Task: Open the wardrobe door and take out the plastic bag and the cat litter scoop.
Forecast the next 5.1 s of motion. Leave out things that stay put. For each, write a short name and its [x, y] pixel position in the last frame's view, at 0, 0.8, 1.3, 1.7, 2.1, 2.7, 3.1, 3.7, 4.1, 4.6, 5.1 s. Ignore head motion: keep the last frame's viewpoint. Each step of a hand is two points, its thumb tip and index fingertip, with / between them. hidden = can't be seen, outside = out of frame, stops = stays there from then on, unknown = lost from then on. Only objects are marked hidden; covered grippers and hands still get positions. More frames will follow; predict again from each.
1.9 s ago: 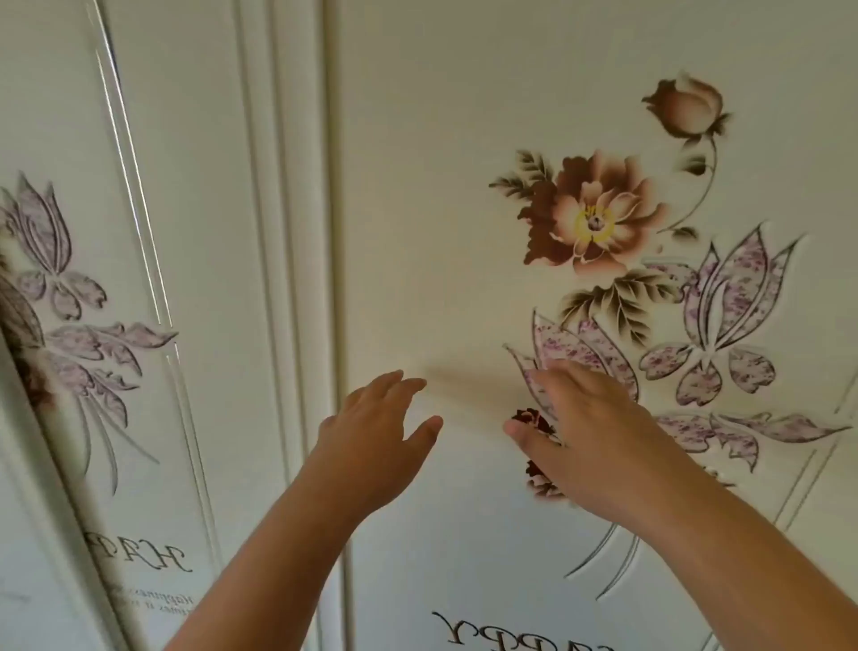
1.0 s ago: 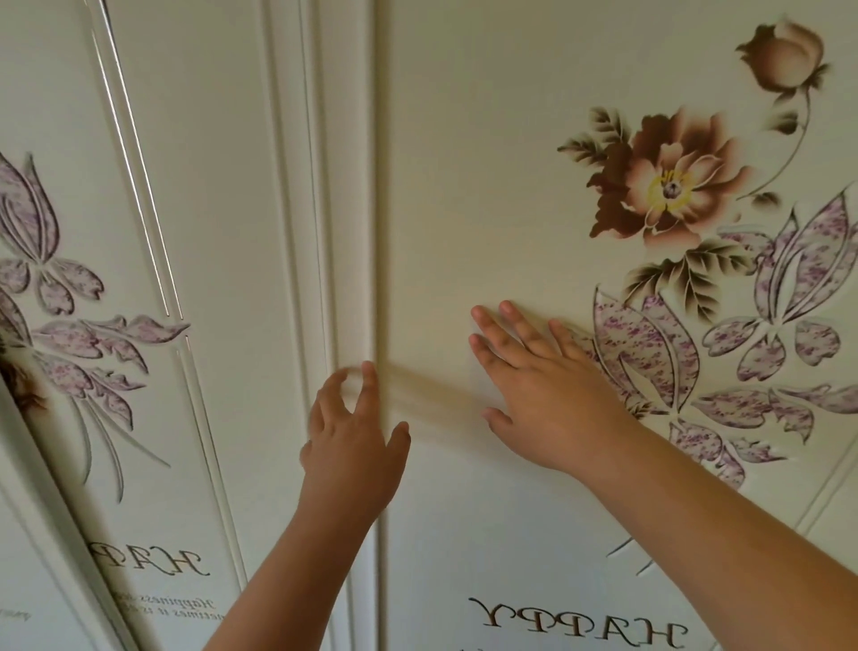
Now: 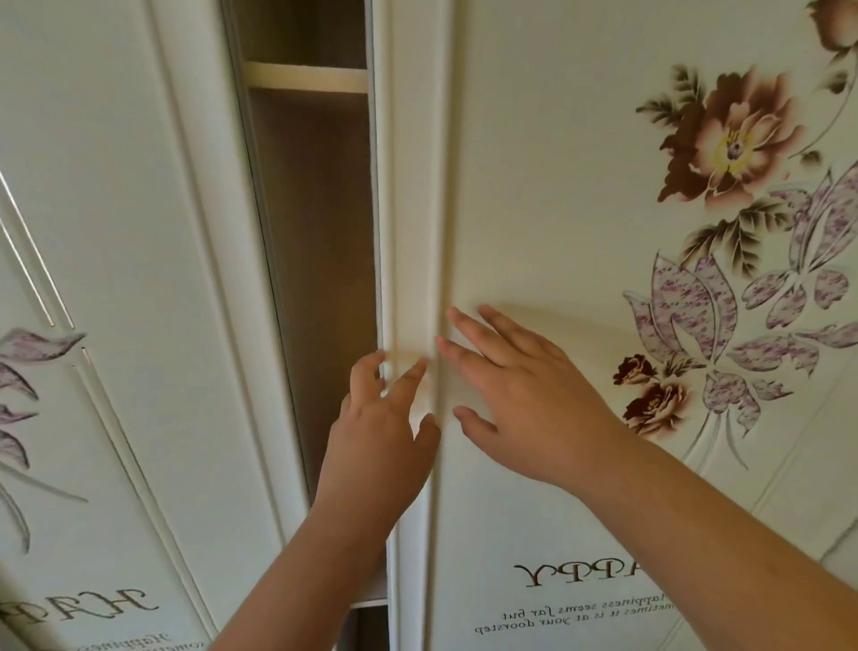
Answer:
white floral sliding wardrobe door: [684, 309] [677, 319] [682, 322] [689, 323] [691, 322] [700, 327] [468, 570] stops
red plastic bag: hidden [89, 477] [89, 477] [89, 477] [89, 477] [89, 477] [89, 477] [89, 477] [89, 477] [89, 477] [120, 414]
left hand: [436, 415]/[421, 352] [343, 411]/[367, 336] [366, 423]/[365, 333] [363, 425]/[366, 339] [356, 430]/[362, 340] [321, 421]/[333, 351] [196, 458]/[213, 412] [135, 488]/[153, 458] [160, 499]/[174, 466] [178, 495]/[193, 463] [175, 490]/[187, 466]
right hand: [456, 403]/[440, 332] [382, 427]/[387, 347] [367, 429]/[383, 352] [359, 427]/[384, 353] [340, 427]/[377, 356] [318, 422]/[349, 365] [224, 452]/[252, 406] [199, 492]/[228, 463] [194, 494]/[226, 457] [204, 500]/[246, 470] [219, 476]/[238, 478]

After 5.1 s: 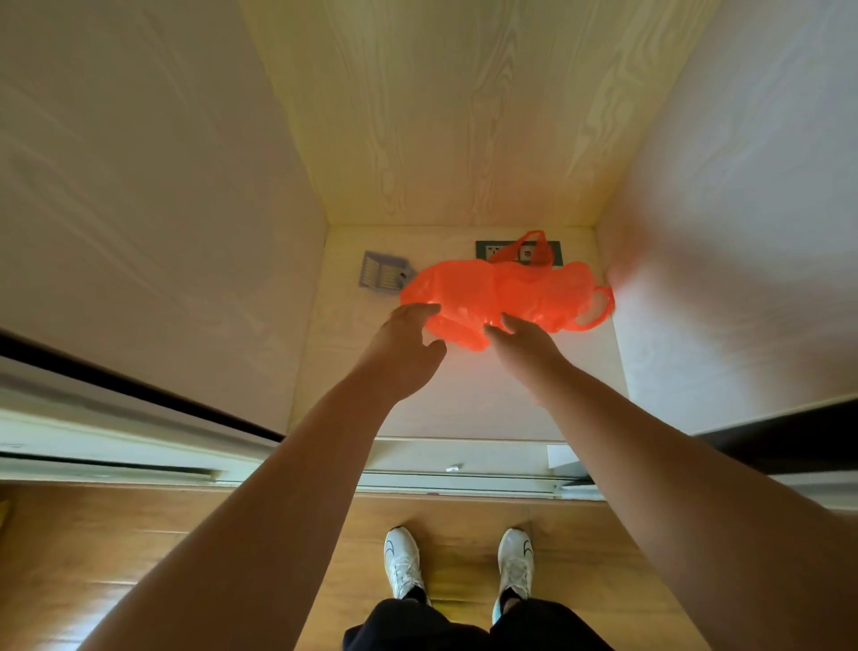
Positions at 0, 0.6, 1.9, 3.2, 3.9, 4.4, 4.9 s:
red plastic bag: [499, 297] [634, 272] [687, 229] [657, 325] [562, 412] [575, 391] [526, 391]
left hand: [438, 341]/[435, 303] [502, 305]/[493, 276] [505, 268]/[463, 195] [491, 295]/[500, 276] [544, 363]/[513, 205] [453, 280]/[492, 241] [481, 250]/[462, 268]
right hand: [485, 321]/[493, 316] [512, 315]/[499, 290] [540, 340]/[519, 326] [511, 249]/[499, 238] [482, 291]/[474, 277] [482, 298]/[484, 232] [486, 297]/[463, 269]

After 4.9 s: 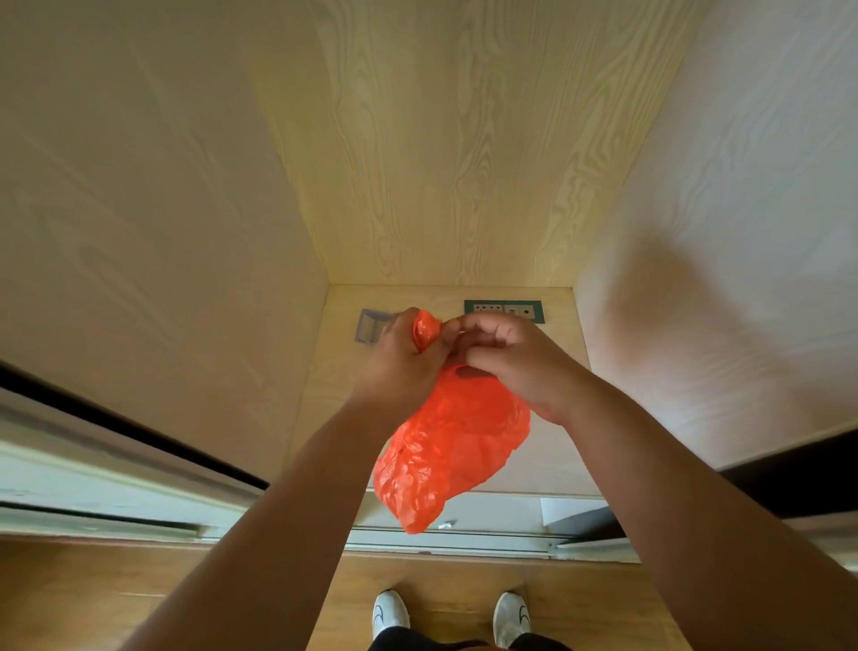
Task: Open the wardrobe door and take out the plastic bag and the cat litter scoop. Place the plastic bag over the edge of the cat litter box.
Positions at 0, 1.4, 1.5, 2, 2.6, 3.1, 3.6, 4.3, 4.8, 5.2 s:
red plastic bag: [449, 432] [417, 468] [415, 466] [378, 432] [376, 416] [377, 425] [414, 424] [462, 468] [573, 634] outside
gray slotted litter scoop: [375, 326] [375, 326] [375, 326] [375, 326] [375, 326] [389, 335] [436, 358] [513, 477] outside hidden
left hand: [455, 319]/[440, 332] [432, 391]/[417, 360] [421, 387]/[413, 370] [364, 350]/[359, 356] [357, 345]/[356, 344] [357, 350]/[357, 350] [399, 352]/[399, 353] [476, 370]/[477, 370] [661, 560]/[661, 568] outside
right hand: [461, 357]/[440, 334] [428, 376]/[408, 363] [428, 366]/[407, 360] [410, 361]/[414, 342] [403, 353]/[407, 333] [428, 367]/[424, 361] [466, 361]/[473, 348] [563, 416]/[570, 418] outside outside

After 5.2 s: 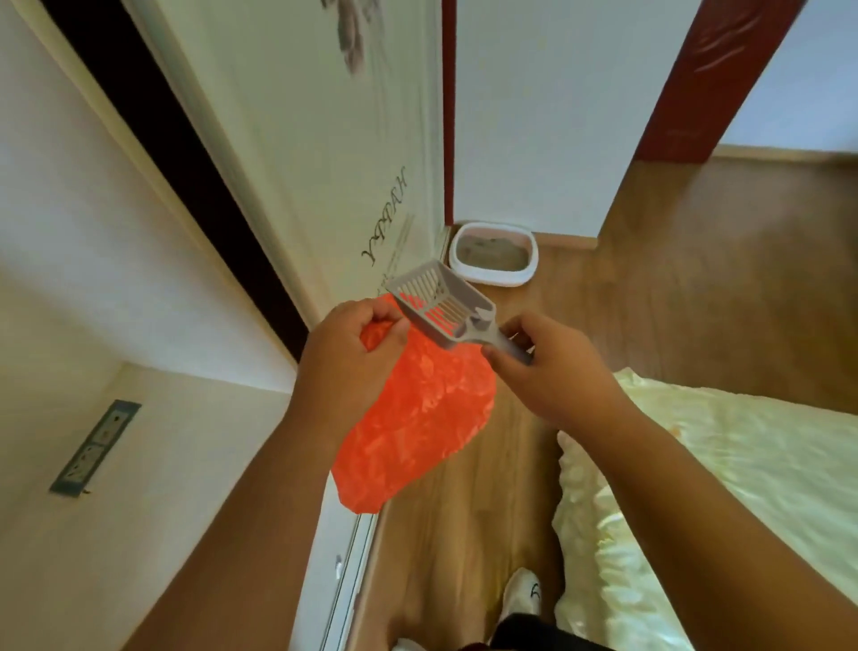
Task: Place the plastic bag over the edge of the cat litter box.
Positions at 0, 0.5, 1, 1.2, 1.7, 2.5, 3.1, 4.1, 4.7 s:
red plastic bag: [416, 409] [540, 332] [543, 266] [532, 219] [535, 160] [549, 124] [535, 133] [516, 241] [513, 269]
gray slotted litter scoop: [453, 311] [616, 227] [593, 170] [573, 133] [577, 84] [580, 48] [560, 67] [523, 203] [520, 232]
left hand: [404, 320]/[402, 318] [540, 257]/[538, 256] [547, 210]/[547, 208] [541, 168]/[544, 165] [549, 122]/[548, 121] [555, 99]/[555, 98] [544, 113]/[544, 114] [522, 227]/[521, 228] [520, 245]/[520, 245]
right hand: [482, 346]/[496, 340] [599, 283]/[605, 280] [591, 228]/[600, 227] [582, 188]/[591, 190] [578, 143]/[587, 146] [581, 104]/[588, 109] [559, 119]/[565, 123] [526, 225]/[529, 227] [522, 242]/[524, 246]

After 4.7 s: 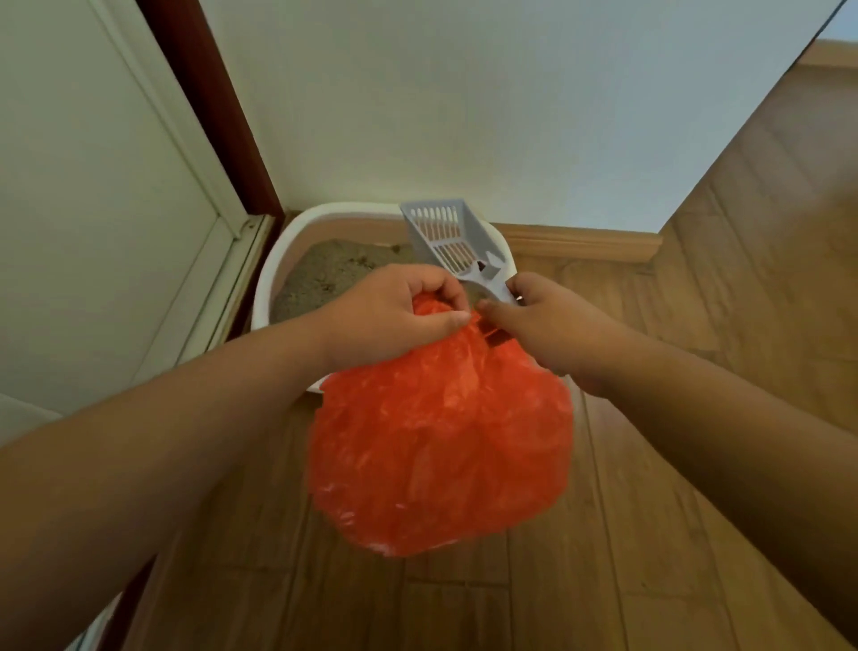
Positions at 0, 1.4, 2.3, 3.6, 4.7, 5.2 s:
red plastic bag: [440, 430] [415, 466] [402, 445] [367, 431] [375, 447] [392, 452]
gray slotted litter scoop: [464, 252] [463, 280] [455, 229] [419, 264] [442, 277] [438, 249]
left hand: [466, 311]/[468, 311] [396, 334]/[397, 328] [416, 344]/[403, 265] [364, 286]/[383, 292] [369, 388]/[393, 305] [338, 286]/[362, 270]
right hand: [477, 291]/[485, 304] [450, 338]/[471, 339] [429, 327]/[430, 288] [419, 339]/[398, 330] [439, 361]/[426, 330] [451, 358]/[438, 333]

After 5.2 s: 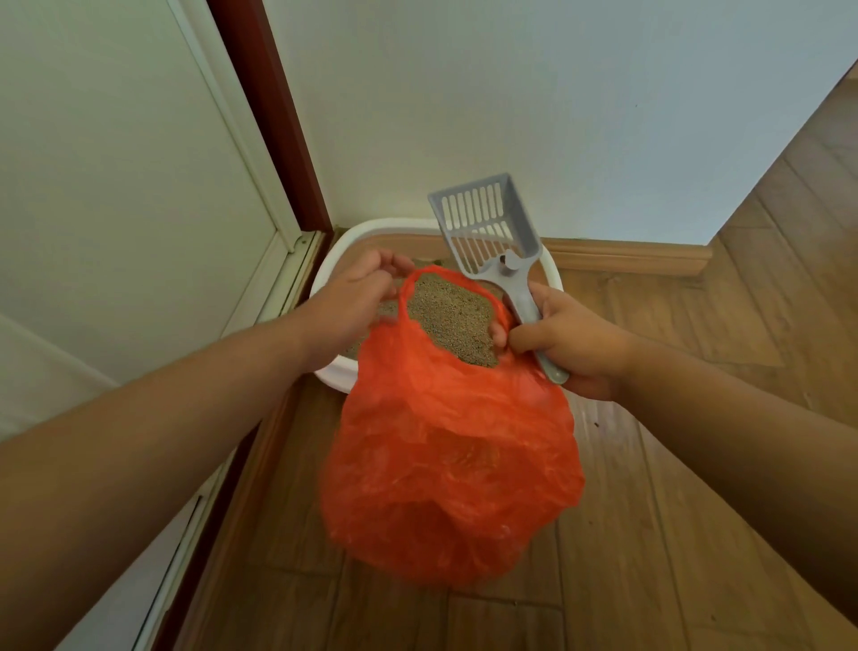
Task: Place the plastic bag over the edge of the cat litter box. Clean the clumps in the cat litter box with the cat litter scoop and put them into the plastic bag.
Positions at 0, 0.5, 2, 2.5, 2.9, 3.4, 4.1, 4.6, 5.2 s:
red plastic bag: [449, 450] [474, 477] [456, 456] [450, 488] [427, 482] [422, 480] [438, 492] [443, 477] [446, 481]
gray slotted litter scoop: [496, 248] [539, 245] [452, 213] [463, 317] [491, 366] [519, 378] [466, 354] [488, 315] [484, 351]
left hand: [397, 286]/[419, 272] [399, 420]/[413, 386] [404, 373]/[413, 383] [414, 429]/[419, 395] [376, 475]/[366, 369] [295, 474]/[330, 383] [397, 400]/[398, 382] [413, 355]/[413, 361] [389, 388]/[398, 367]
right hand: [507, 356]/[496, 330] [558, 326]/[525, 331] [483, 306]/[464, 293] [479, 391]/[471, 388] [511, 432]/[491, 417] [530, 438]/[522, 421] [495, 386]/[508, 375] [514, 311]/[524, 315] [507, 337]/[520, 338]

